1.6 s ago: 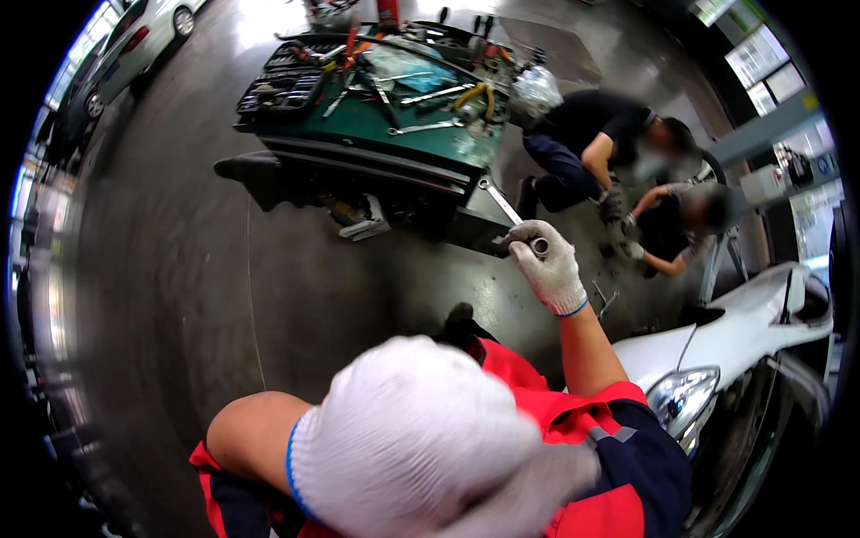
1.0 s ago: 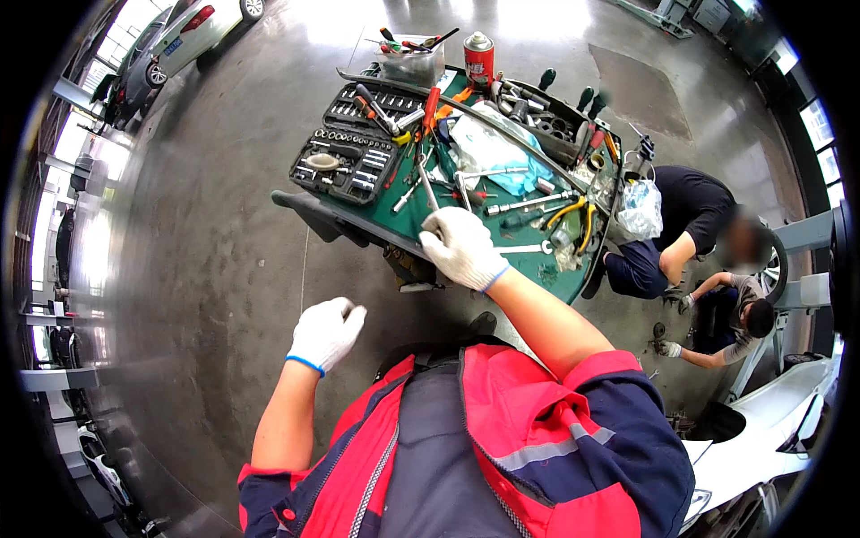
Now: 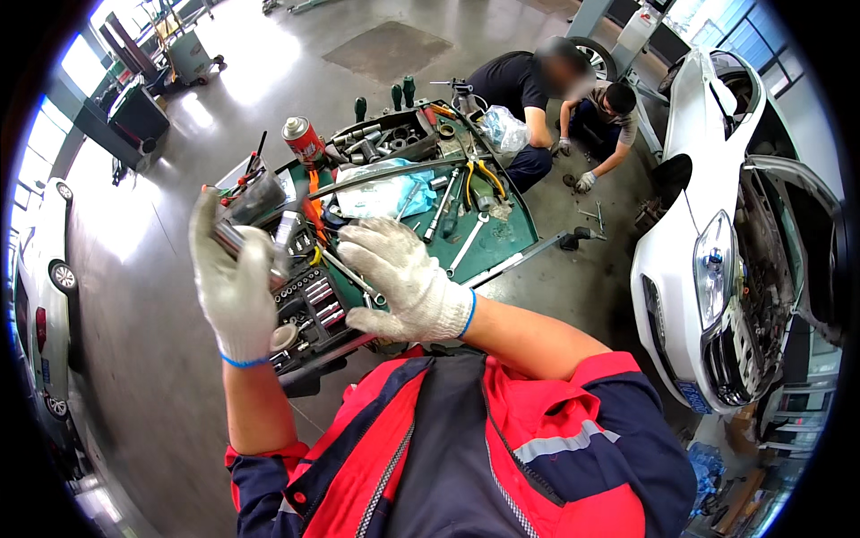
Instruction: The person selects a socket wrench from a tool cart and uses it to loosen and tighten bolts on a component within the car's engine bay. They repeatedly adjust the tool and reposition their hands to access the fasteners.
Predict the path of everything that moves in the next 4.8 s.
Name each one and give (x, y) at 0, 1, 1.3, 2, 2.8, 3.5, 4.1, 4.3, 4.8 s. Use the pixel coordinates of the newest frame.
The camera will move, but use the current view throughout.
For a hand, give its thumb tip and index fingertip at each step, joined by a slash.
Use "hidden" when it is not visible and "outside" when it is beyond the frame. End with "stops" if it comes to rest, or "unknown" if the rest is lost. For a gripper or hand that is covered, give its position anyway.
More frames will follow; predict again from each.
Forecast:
black-handled ratchet wrench: (242, 250) (501, 331) (520, 345) (576, 380) (539, 394) (550, 392) (540, 403) (542, 402) (532, 402)
green socket-set drawer: (490, 274) (490, 274) (490, 274) (425, 317) (446, 372) (434, 369) stops
left hand: (248, 235)/(231, 199) (275, 248)/(269, 241) (307, 284)/(304, 277) (328, 355)/(331, 345) (420, 465)/(416, 474) (497, 423)/(482, 411) (499, 422)/(495, 424) (496, 423)/(493, 425) (352, 350)/(348, 350)
right hand: (357, 309)/(349, 255) (486, 297)/(481, 312) (510, 312)/(500, 323) (562, 357)/(562, 369) (535, 403)/(545, 388) (541, 403)/(547, 378) (534, 414)/(537, 388) (535, 415)/(537, 390) (526, 412)/(528, 390)

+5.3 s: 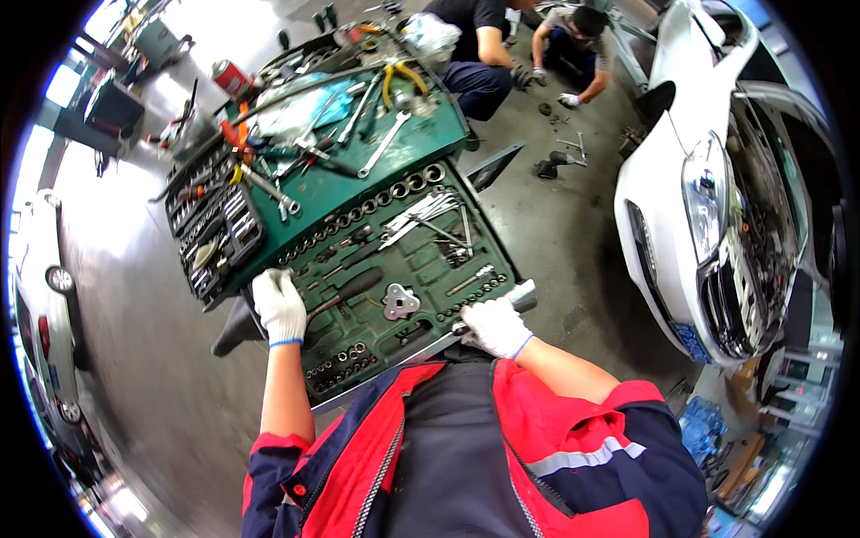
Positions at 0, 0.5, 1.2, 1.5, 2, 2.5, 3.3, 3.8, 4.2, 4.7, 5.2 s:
black-handled ratchet wrench: (470, 327) (449, 260) (656, 308) (696, 318) (713, 293) (732, 249) (723, 219) (721, 211) stops
green socket-set drawer: (392, 276) (376, 235) (459, 167) stops
small chrome socket: hidden (422, 252) (658, 291) (694, 302) (711, 264) (727, 228) (710, 199) (711, 191) (722, 191) (733, 195) (732, 196)
left hand: (286, 275)/(284, 276) (414, 249)/(411, 243) (660, 280)/(659, 281) (701, 283)/(693, 286) (716, 269)/(708, 271) (730, 230)/(726, 229) (721, 200)/(717, 205) (678, 204)/(668, 195) (555, 227)/(536, 225) (572, 221)/(553, 220) (564, 221)/(544, 221)
right hand: (465, 339)/(469, 318) (451, 261)/(451, 265) (671, 303)/(644, 298) (709, 309)/(685, 305) (718, 276)/(707, 281) (734, 238)/(724, 237) (721, 233)/(718, 235) (716, 208)/(718, 214) stops

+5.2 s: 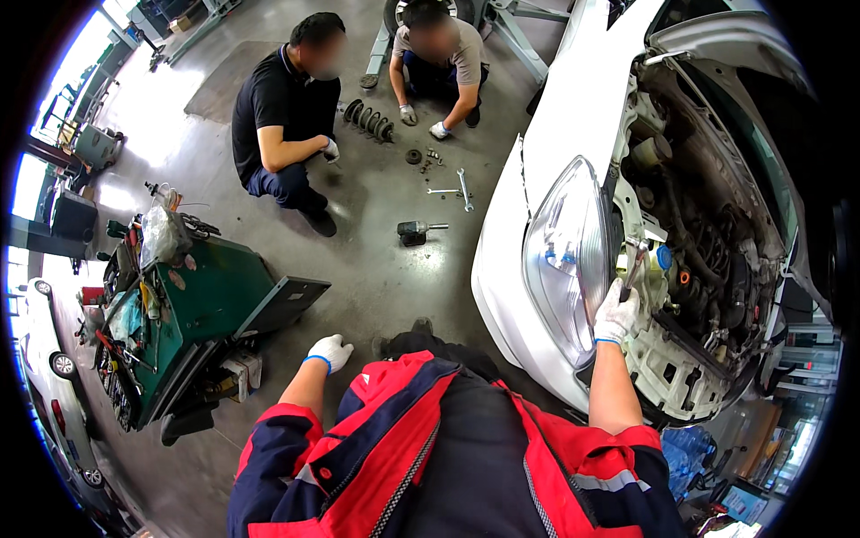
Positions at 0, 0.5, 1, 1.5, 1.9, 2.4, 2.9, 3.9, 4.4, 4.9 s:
left hand: (352, 347)/(339, 345) (353, 347)/(342, 344) (356, 344)/(343, 340) (358, 339)/(346, 336) (357, 339)/(345, 335) (363, 335)/(352, 331) (361, 340)/(350, 337) (366, 329)/(354, 324) (514, 486)/(546, 466) outside/(673, 533)

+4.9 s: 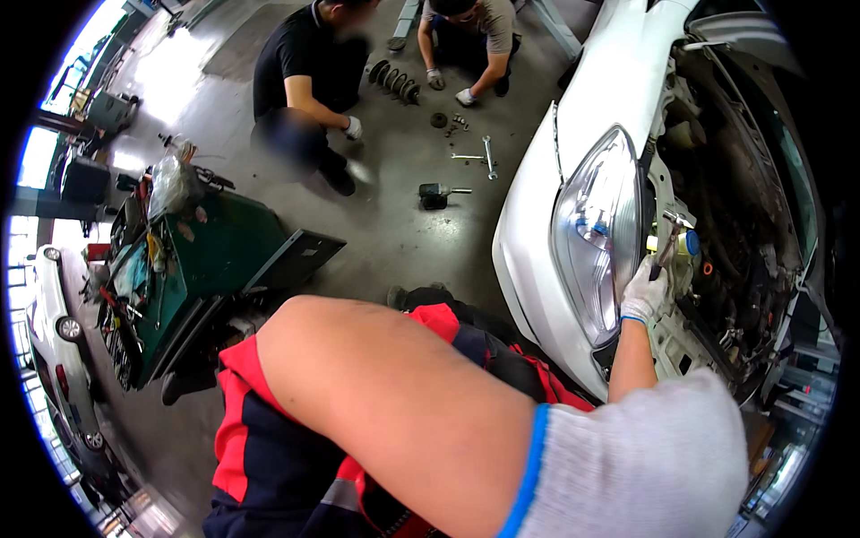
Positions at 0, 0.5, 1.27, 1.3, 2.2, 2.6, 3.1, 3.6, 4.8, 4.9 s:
black-handled ratchet wrench: (662, 254) (669, 260) (678, 275) (671, 271) (658, 260) stops
small chrome socket: (685, 223) (693, 229) (706, 245) (700, 240) (681, 231) stops
left hand: outside/(710, 525) outside/(698, 528) (487, 479)/(495, 468) (477, 464)/(487, 440) (570, 407)/(552, 413) (553, 481)/(538, 465) (474, 410)/(525, 376) (462, 325)/(468, 238) (537, 443)/(541, 365) (592, 416)/(590, 341)

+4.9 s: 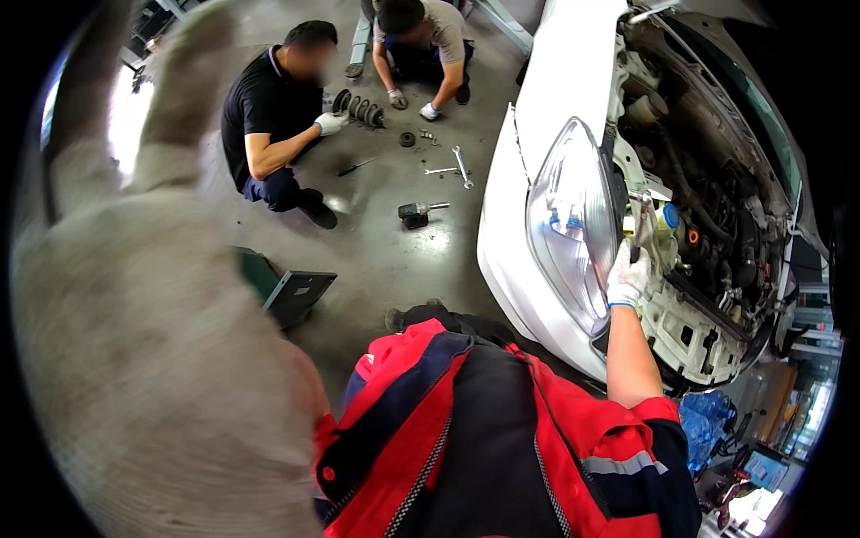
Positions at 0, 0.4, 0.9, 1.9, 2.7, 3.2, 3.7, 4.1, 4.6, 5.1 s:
black-handled ratchet wrench: (638, 237) (640, 238) (638, 232) (629, 228) (641, 237) (615, 233) (634, 242) (682, 261) (679, 265) (673, 233)
small chrome socket: (658, 196) (661, 201) (655, 195) (650, 191) (664, 200) (602, 192) (630, 198) (669, 229) hidden hidden
rectangular gray work light: (657, 187) (657, 187) (657, 187) (657, 187) (657, 187) (657, 187) (657, 187) (657, 187) (640, 182) (676, 167)
left hand: (538, 424)/(526, 356) (561, 512)/(557, 462) (615, 526)/(607, 480) (639, 493)/(570, 479) (549, 387)/(536, 365) (428, 311)/(411, 297) (607, 245)/(605, 233) (644, 197)/(648, 175) (624, 181)/(620, 172) (662, 162)/(678, 152)
right hand: (624, 239)/(629, 251) (625, 237)/(630, 248) (622, 237)/(628, 246) (617, 237)/(622, 247) (624, 240)/(629, 249) (610, 243)/(618, 250) (630, 257)/(625, 256) (682, 274)/(691, 271) (683, 277)/(692, 272) (679, 249)/(682, 237)

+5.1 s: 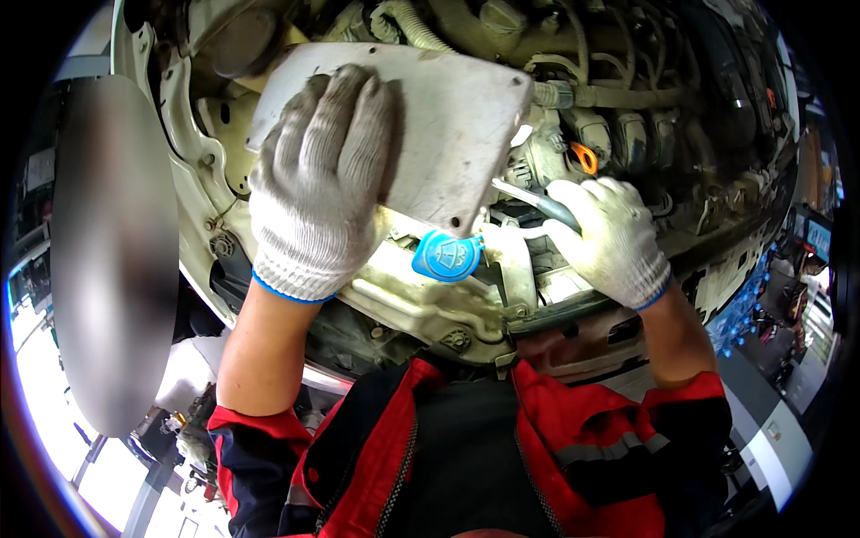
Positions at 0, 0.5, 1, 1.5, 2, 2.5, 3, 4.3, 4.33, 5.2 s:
black-handled ratchet wrench: (532, 199) hidden hidden hidden hidden (479, 166) (507, 164) (544, 183) (544, 181) (580, 178)
rectangular gray work light: (396, 134) (385, 112) (417, 113) (423, 117) (425, 110) (418, 111) (400, 111) (383, 149) (378, 149) (377, 132)
left hand: (358, 152)/(377, 82) (359, 144)/(352, 73) (369, 145)/(363, 81) (374, 149)/(367, 91) (372, 150)/(365, 96) (374, 140)/(366, 89) (371, 148)/(376, 83) (337, 140)/(315, 121) (327, 152)/(306, 138) (309, 179)/(339, 119)
right hand: (557, 228)/(559, 194) (494, 159)/(473, 147) (481, 169)/(462, 149) (467, 177)/(448, 161) (470, 185)/(456, 168) (482, 187)/(469, 176) (535, 172)/(541, 160) (576, 194)/(567, 175) (578, 191)/(567, 175) (648, 175)/(628, 160)

